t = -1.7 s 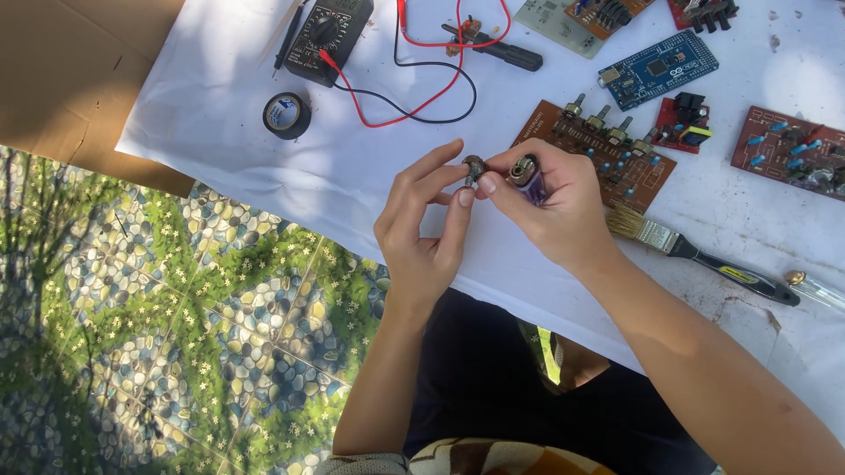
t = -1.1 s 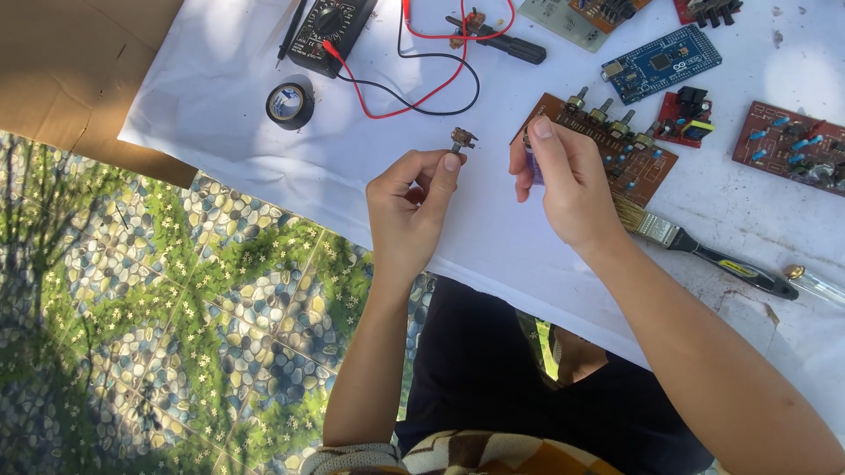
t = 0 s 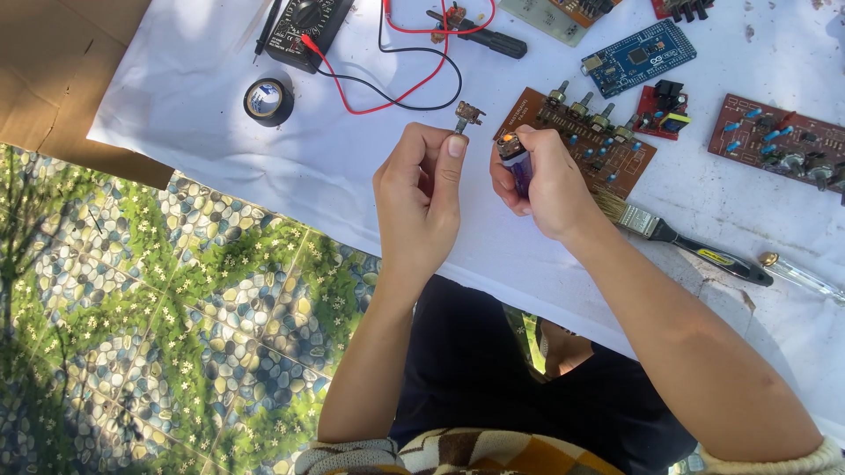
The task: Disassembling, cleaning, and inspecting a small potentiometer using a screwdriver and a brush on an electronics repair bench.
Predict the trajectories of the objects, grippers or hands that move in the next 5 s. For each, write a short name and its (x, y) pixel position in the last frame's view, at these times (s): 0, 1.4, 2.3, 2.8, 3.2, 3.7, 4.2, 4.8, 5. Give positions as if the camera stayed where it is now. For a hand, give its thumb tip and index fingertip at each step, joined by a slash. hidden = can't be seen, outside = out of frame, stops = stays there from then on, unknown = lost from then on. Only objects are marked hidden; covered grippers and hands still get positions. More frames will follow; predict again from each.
small metal potentiometer: (467, 115) (491, 110) (494, 108) (491, 109) stops
left hand: (452, 136)/(462, 148) (467, 127)/(482, 130) (475, 126)/(487, 133) (472, 125)/(481, 133) stops

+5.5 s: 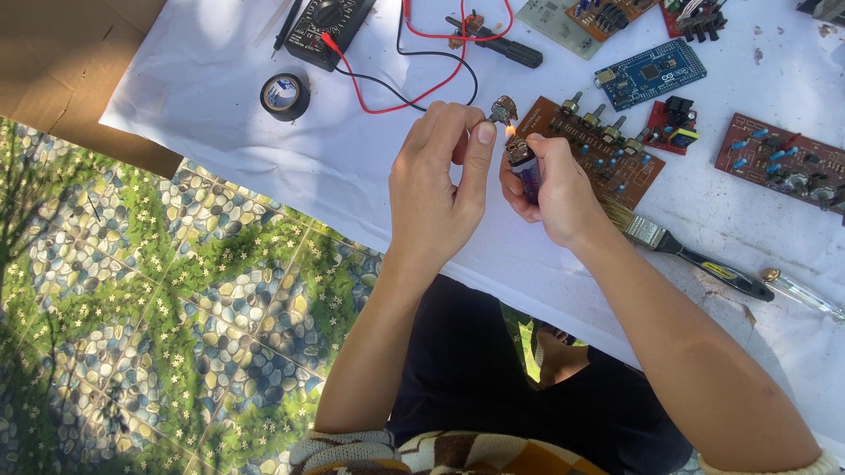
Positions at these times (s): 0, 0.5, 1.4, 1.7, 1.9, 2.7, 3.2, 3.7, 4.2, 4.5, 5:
small metal potentiometer: (503, 111) (506, 109) (502, 108) (503, 109) (502, 110) (454, 118) (419, 174) (317, 147) (202, 125) (201, 136) (200, 145)
purple lighter: (526, 170) (524, 170) (523, 169) (524, 169) (523, 170) (539, 159) (487, 139) (488, 123) stops
left hand: (483, 122)/(492, 130) (488, 121)/(496, 128) (485, 119)/(492, 130) (486, 121)/(494, 129) (484, 121)/(492, 129) (428, 133)/(447, 147) (395, 186)/(421, 202) (300, 166)/(309, 161) (184, 133)/(195, 146) (184, 146)/(193, 157) (206, 158)/(195, 175)
right hand: (527, 133)/(514, 188) (527, 132)/(512, 187) (529, 136)/(516, 191) (528, 136)/(515, 191) (527, 135)/(514, 189) (573, 113)/(513, 174) (478, 144)/(482, 126) (470, 158)/(469, 149) (477, 150)/(472, 144) stops

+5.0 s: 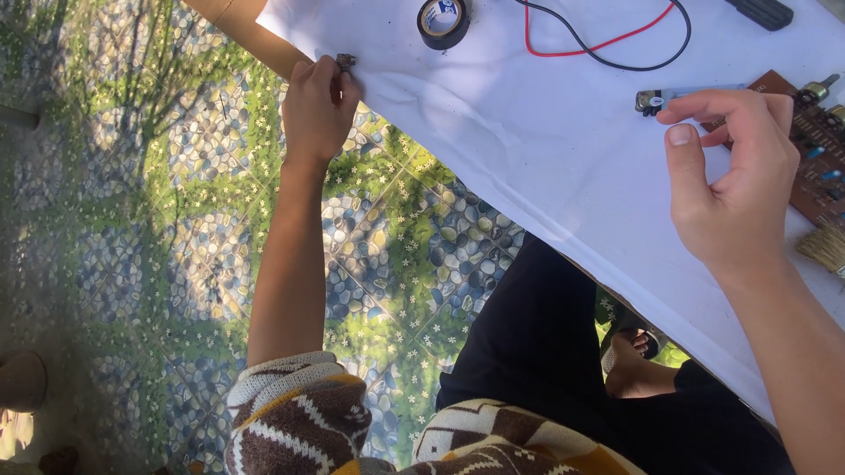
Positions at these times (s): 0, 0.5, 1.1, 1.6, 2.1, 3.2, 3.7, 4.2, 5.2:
small metal potentiometer: (345, 62) (348, 65) (347, 66) (338, 56) (346, 58) (356, 47) (356, 51) (347, 63) (323, 14)
left hand: (347, 77)/(334, 93) (345, 80)/(333, 98) (345, 80)/(331, 96) (332, 77)/(321, 87) (338, 71)/(324, 85) (344, 54)/(330, 67) (345, 63)/(335, 69) (343, 78)/(330, 93) (319, 33)/(313, 50)
right hand: (681, 131)/(667, 119) (671, 129)/(669, 116) (668, 130)/(669, 114) (668, 131)/(670, 114) (667, 130)/(668, 114) (666, 132)/(668, 117) (671, 131)/(665, 120) (662, 131)/(664, 120) (676, 128)/(670, 116)

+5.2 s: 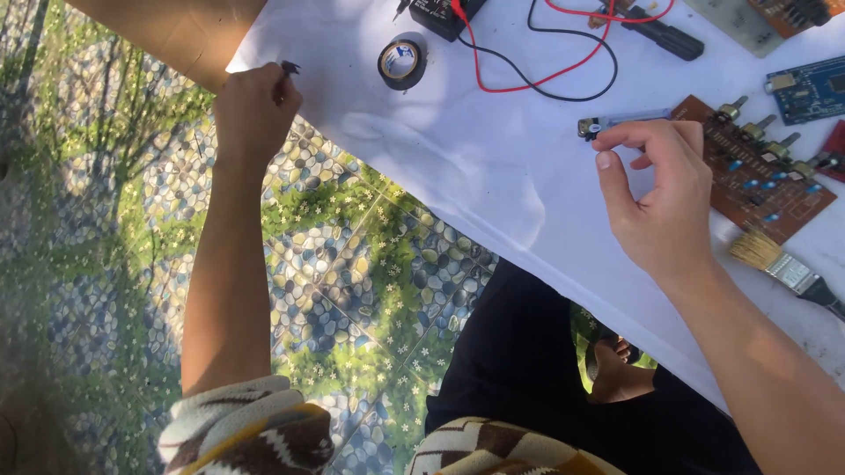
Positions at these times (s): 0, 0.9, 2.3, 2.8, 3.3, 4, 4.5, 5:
small metal potentiometer: (289, 67) (608, 229) (612, 230) (614, 231) (612, 230) (601, 233) (610, 282) (558, 422)
black-handled paintbrush: (819, 290) (819, 290) (769, 175) (743, 174) (736, 177) outside (789, 264) (398, 369)
left hand: (286, 84)/(281, 99) (604, 249)/(570, 218) (609, 230)/(606, 226) (607, 229)/(606, 228) (606, 229)/(608, 227) (587, 229)/(592, 228) (594, 281)/(591, 276) (540, 428)/(521, 411)
right hand: (607, 155)/(601, 144) (799, 259)/(807, 235) (767, 130)/(737, 204) (727, 134)/(708, 200) (718, 134)/(705, 196) (844, 173)/(824, 221) (741, 262)/(785, 254) (533, 319)/(525, 276)

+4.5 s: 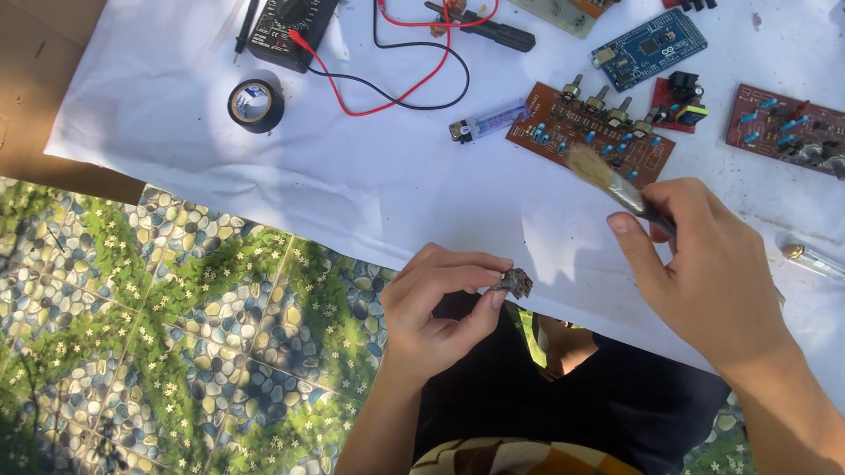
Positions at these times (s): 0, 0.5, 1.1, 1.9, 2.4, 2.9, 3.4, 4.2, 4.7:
small metal potentiometer: (515, 282) (497, 464) (558, 407) (596, 278) (583, 246) (516, 247) (420, 287) (391, 328) (390, 337)
black-handled paintbrush: (654, 216) (340, 434) (747, 412) (733, 290) (671, 290) (590, 298) (479, 347) hidden hidden
left hand: (500, 286)/(495, 283) outside/(459, 466) (551, 419)/(530, 413) (594, 283)/(583, 281) (566, 247)/(571, 241) (500, 250)/(506, 249) (399, 293)/(401, 289) (367, 326)/(366, 318) (366, 339)/(367, 327)
right hand: (619, 223)/(649, 206) (464, 331)/(444, 291) outside/(675, 382) (693, 312)/(727, 301) (675, 317)/(659, 270) (607, 315)/(586, 267) (502, 365)/(467, 315) unknown

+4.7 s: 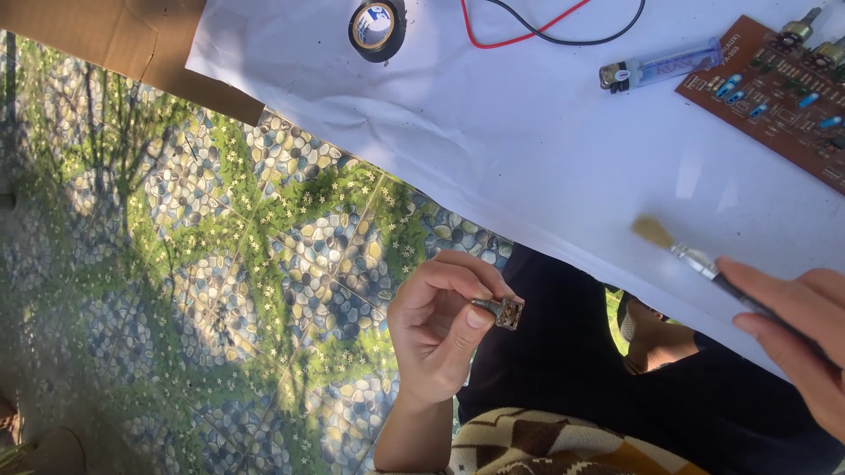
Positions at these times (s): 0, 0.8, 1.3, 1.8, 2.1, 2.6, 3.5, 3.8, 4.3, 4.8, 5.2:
small metal potentiometer: (506, 310) (586, 301) (642, 307) (762, 365) (768, 388) (784, 374) (777, 376) (784, 366) (762, 373) (737, 370) (717, 368)
black-handled paintbrush: hidden (674, 368) outside stops
left hand: (481, 308)/(481, 294) (560, 306)/(557, 301) (627, 319)/(619, 300) (749, 374)/(767, 364) (748, 371)/(780, 359) (754, 381)/(777, 348) (767, 380)/(772, 358) (772, 373)/(789, 358) outside/(797, 363) outside outside/(717, 284)

